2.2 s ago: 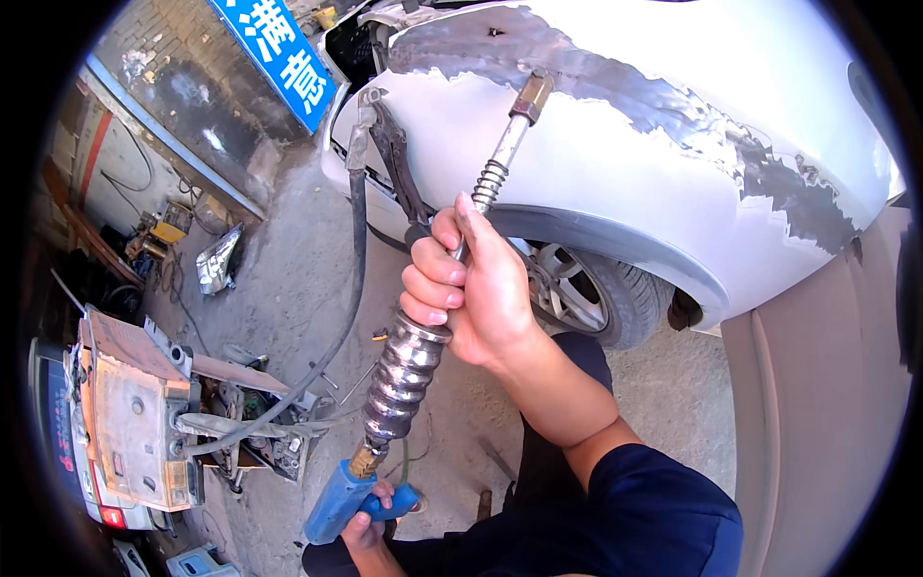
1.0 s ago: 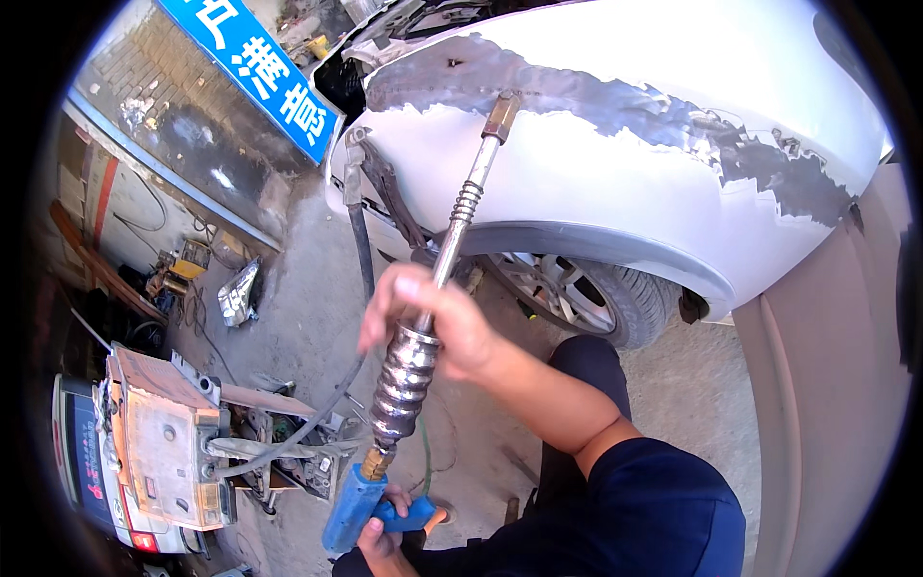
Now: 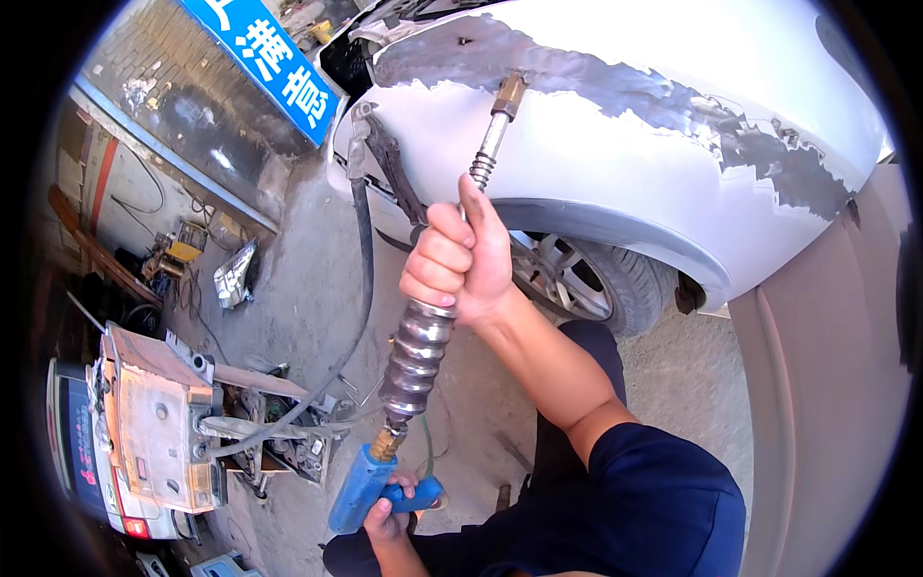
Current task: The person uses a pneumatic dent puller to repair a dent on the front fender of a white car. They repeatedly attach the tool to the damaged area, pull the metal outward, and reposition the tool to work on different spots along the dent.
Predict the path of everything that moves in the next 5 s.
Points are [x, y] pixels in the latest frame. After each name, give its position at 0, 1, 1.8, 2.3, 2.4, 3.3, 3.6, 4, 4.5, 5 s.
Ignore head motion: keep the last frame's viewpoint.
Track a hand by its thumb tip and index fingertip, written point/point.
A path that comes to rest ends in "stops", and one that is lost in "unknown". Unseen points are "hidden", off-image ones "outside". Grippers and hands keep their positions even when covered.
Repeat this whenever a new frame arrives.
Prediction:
slide-hammer dent puller with blue handle: [433, 300] [387, 346] [386, 348] [382, 321] [384, 319] [380, 299] [386, 271] [386, 274] [394, 282] [400, 283]
left hand: [386, 504]/[394, 477] [309, 459]/[324, 452] [300, 432]/[311, 433] [307, 421]/[319, 418] [309, 419]/[322, 416] [318, 481]/[331, 466] [315, 506]/[323, 487] [328, 517]/[332, 500] [335, 525]/[343, 507] [339, 526]/[347, 507]
right hand: [471, 176]/[473, 241] [381, 295]/[401, 332] [361, 311]/[380, 343] [367, 279]/[387, 309] [371, 277]/[390, 306] [391, 213]/[406, 283] [427, 156]/[441, 230] [422, 163]/[438, 231] [427, 166]/[449, 236] [436, 167]/[458, 237]

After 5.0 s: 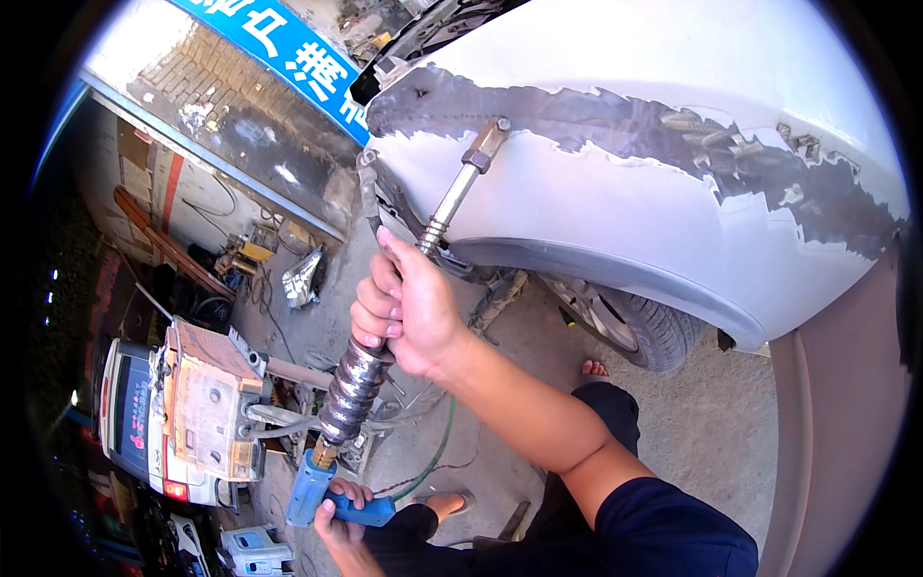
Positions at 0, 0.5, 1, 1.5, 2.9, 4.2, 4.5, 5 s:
slide-hammer dent puller with blue handle: [384, 320] [385, 335] [399, 336] [419, 340] [413, 326] [428, 324] [418, 328] [417, 325]
left hand: [326, 504]/[339, 492] [325, 511]/[334, 485] [339, 501]/[349, 484] [352, 509]/[362, 491] [350, 502]/[366, 487] [356, 501]/[371, 488] [357, 502]/[373, 489] [354, 498]/[366, 473]
right hand: [390, 229]/[407, 292] [358, 273]/[362, 312] [357, 308]/[364, 325] [436, 245]/[449, 289] [417, 256]/[443, 292] unknown

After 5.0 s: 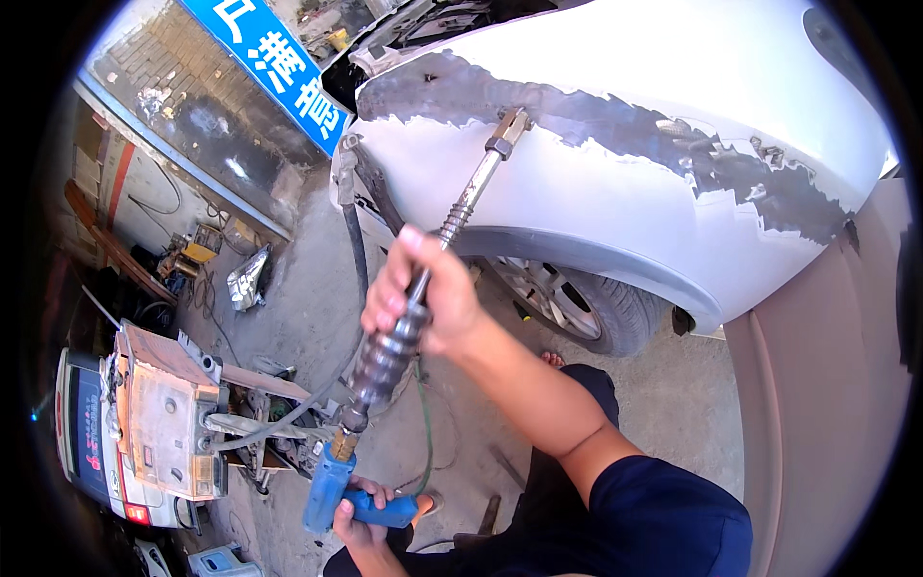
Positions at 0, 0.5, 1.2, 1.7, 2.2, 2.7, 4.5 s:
left hand: [344, 505]/[352, 477] [343, 499]/[355, 475] [324, 516]/[335, 493] [336, 514]/[346, 492] [340, 514]/[348, 493] [341, 513]/[351, 491] [366, 511]/[380, 495]
right hand: [418, 224]/[413, 276] [406, 264]/[399, 301] [422, 235]/[431, 289] [431, 229]/[453, 274] unknown

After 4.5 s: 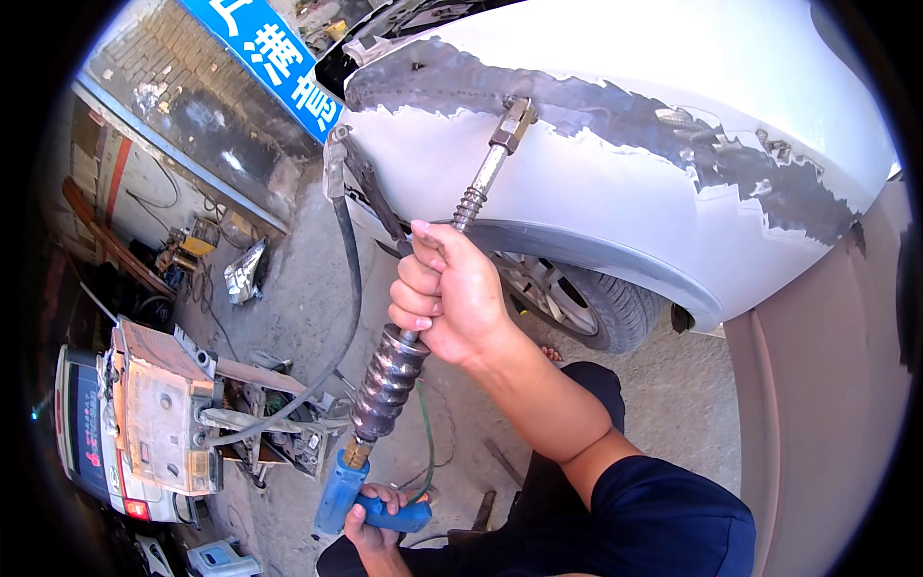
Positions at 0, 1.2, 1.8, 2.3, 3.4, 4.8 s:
slide-hammer dent puller with blue handle: [417, 307] [421, 330] [419, 329] [399, 320] [410, 311] [410, 315]

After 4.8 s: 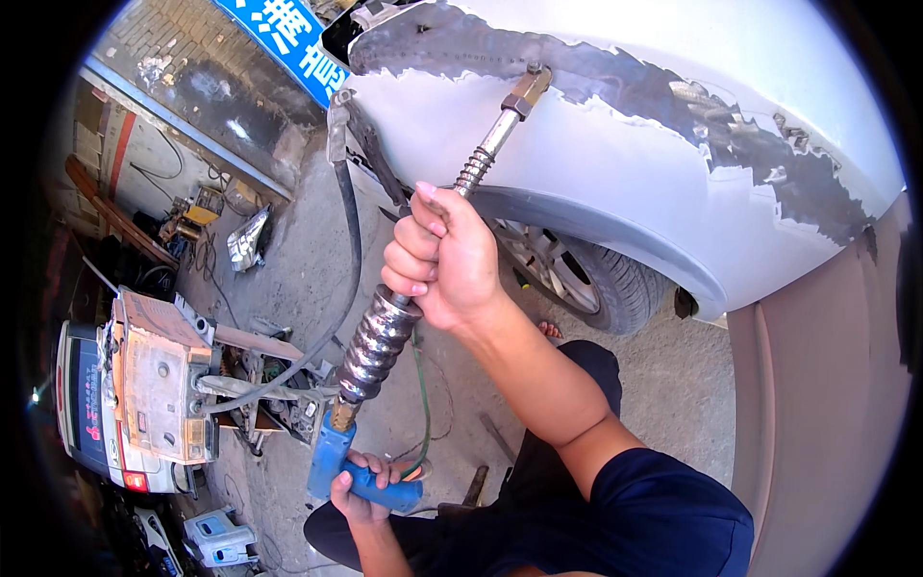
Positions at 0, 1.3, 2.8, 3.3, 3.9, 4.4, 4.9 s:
slide-hammer dent puller with blue handle: [408, 281] [404, 292] [426, 287] [427, 291] [426, 305] [414, 295] [437, 297]

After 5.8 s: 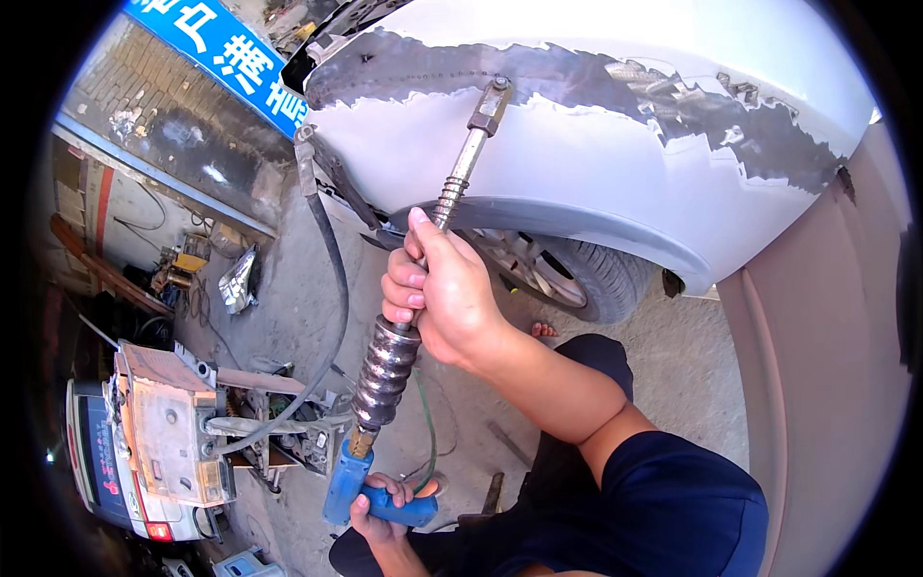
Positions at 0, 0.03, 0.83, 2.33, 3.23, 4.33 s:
slide-hammer dent puller with blue handle: [410, 299] [411, 299] [416, 302] [399, 316] [411, 327] [466, 344]
left hand: [358, 498]/[377, 485] [358, 498]/[377, 485] [362, 499]/[381, 484] [357, 511]/[367, 492] [322, 488]/[337, 476] [325, 441]/[337, 430]
right hand: [419, 211]/[421, 253] [421, 212]/[422, 254] [424, 211]/[427, 252] [420, 219]/[415, 252] [402, 254]/[412, 306] [463, 339]/[463, 331]

